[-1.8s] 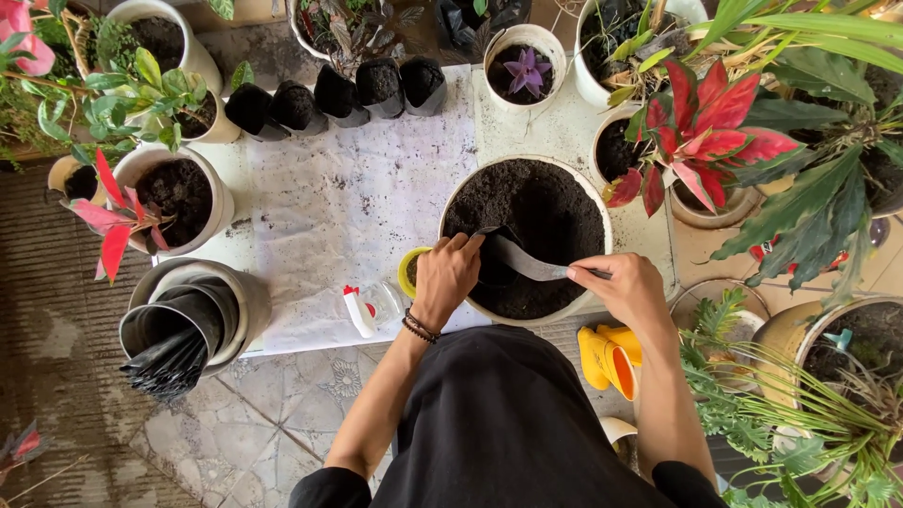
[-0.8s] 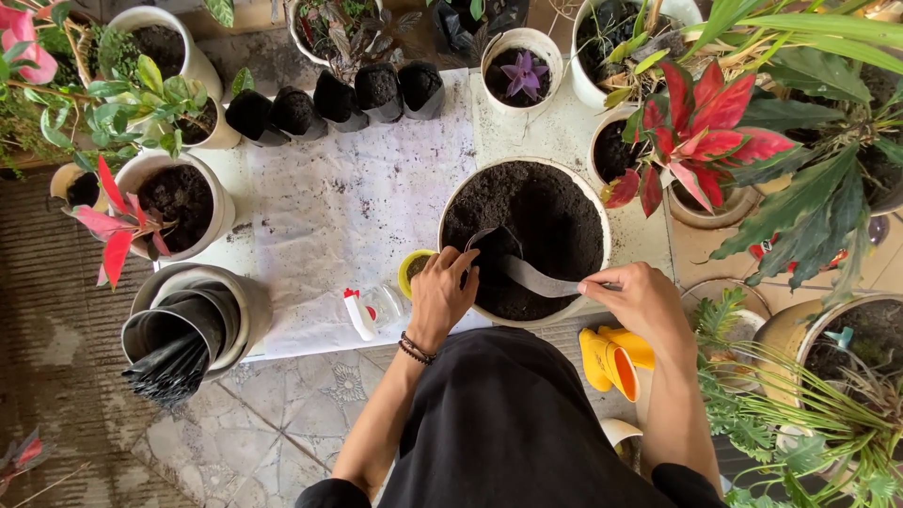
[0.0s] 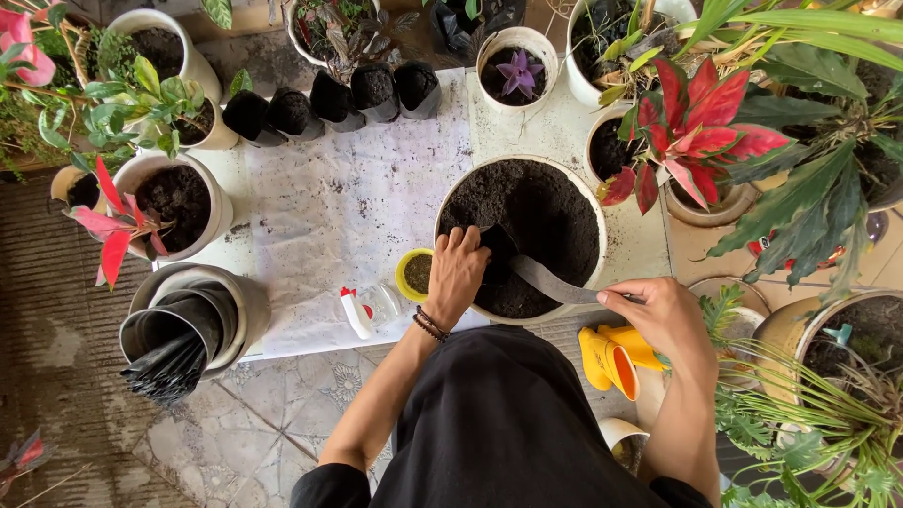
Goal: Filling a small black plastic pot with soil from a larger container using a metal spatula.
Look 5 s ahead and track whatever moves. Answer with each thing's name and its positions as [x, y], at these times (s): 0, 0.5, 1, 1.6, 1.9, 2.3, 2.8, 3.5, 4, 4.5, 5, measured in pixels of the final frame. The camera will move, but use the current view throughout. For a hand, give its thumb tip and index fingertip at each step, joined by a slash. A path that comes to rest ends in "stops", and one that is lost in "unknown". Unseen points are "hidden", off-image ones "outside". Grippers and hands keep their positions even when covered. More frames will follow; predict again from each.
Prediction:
metal spatula: [564, 291] [578, 282] [554, 280] [543, 276] [579, 279] [563, 253] [570, 260] [536, 275] [534, 283] [540, 289] [541, 278]
left hand: [487, 264]/[482, 261] [470, 219]/[468, 221] [480, 254]/[477, 249] [469, 256]/[475, 248] [466, 258]/[472, 249] [473, 263]/[474, 251] [469, 264]/[477, 254] [466, 263]/[474, 251] [466, 262]/[475, 246] stops
right hand: [606, 299]/[601, 295] [624, 297]/[621, 293] [593, 292]/[588, 291] [566, 281]/[564, 279] [614, 286]/[612, 284] [574, 266]/[574, 259] [587, 269]/[588, 266] [560, 282]/[558, 277] [560, 284]/[561, 284] [571, 292]/[569, 292] [571, 280]/[569, 281]

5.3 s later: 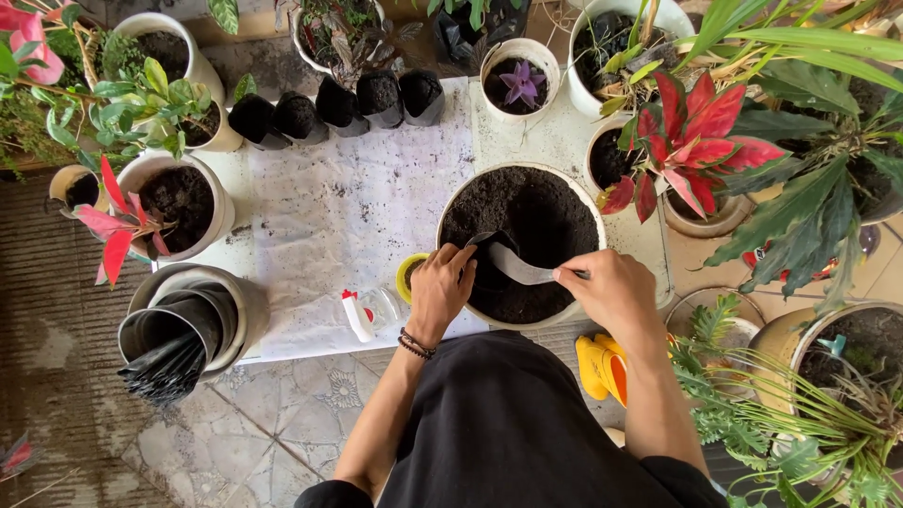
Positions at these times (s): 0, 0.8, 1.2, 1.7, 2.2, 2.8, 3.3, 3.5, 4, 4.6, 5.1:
metal spatula: [535, 274] [545, 280] [543, 277] [580, 252] [571, 261] [549, 280] [549, 281] [545, 284] [547, 293] [540, 280] [538, 290]
left hand: [472, 263]/[476, 250] [474, 257]/[479, 242] [491, 228]/[489, 227] [488, 229]/[488, 226] [464, 278]/[476, 268] [468, 275]/[474, 273] [469, 276]/[470, 276] stops
right hand: [559, 274]/[557, 276] [573, 280]/[571, 282] [568, 280]/[567, 278] [592, 268]/[594, 264] [593, 276]/[594, 272] [580, 283]/[579, 282] [575, 291]/[575, 286] [574, 292]/[574, 290] [580, 294]/[576, 298] [568, 281]/[568, 284] [562, 290]/[562, 293]

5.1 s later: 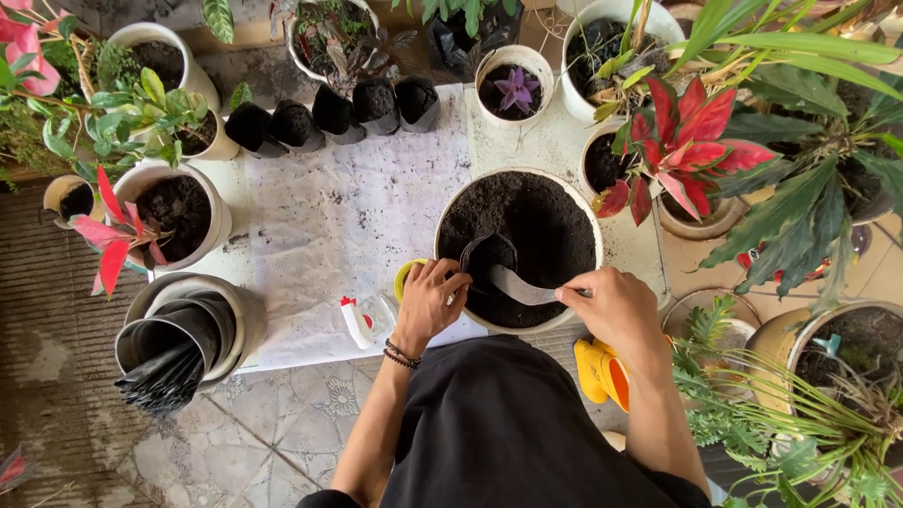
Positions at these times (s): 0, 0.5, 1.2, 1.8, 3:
metal spatula: [536, 295] [536, 288] [526, 287] [524, 278] [559, 265]
left hand: [466, 283]/[468, 284] [464, 283]/[466, 284] [472, 272]/[471, 271] [461, 263]/[460, 254] [441, 273]/[444, 267]
right hand: [560, 295]/[560, 297] [566, 289]/[565, 292] [545, 289]/[546, 289] [546, 280]/[544, 277] [574, 275]/[573, 272]

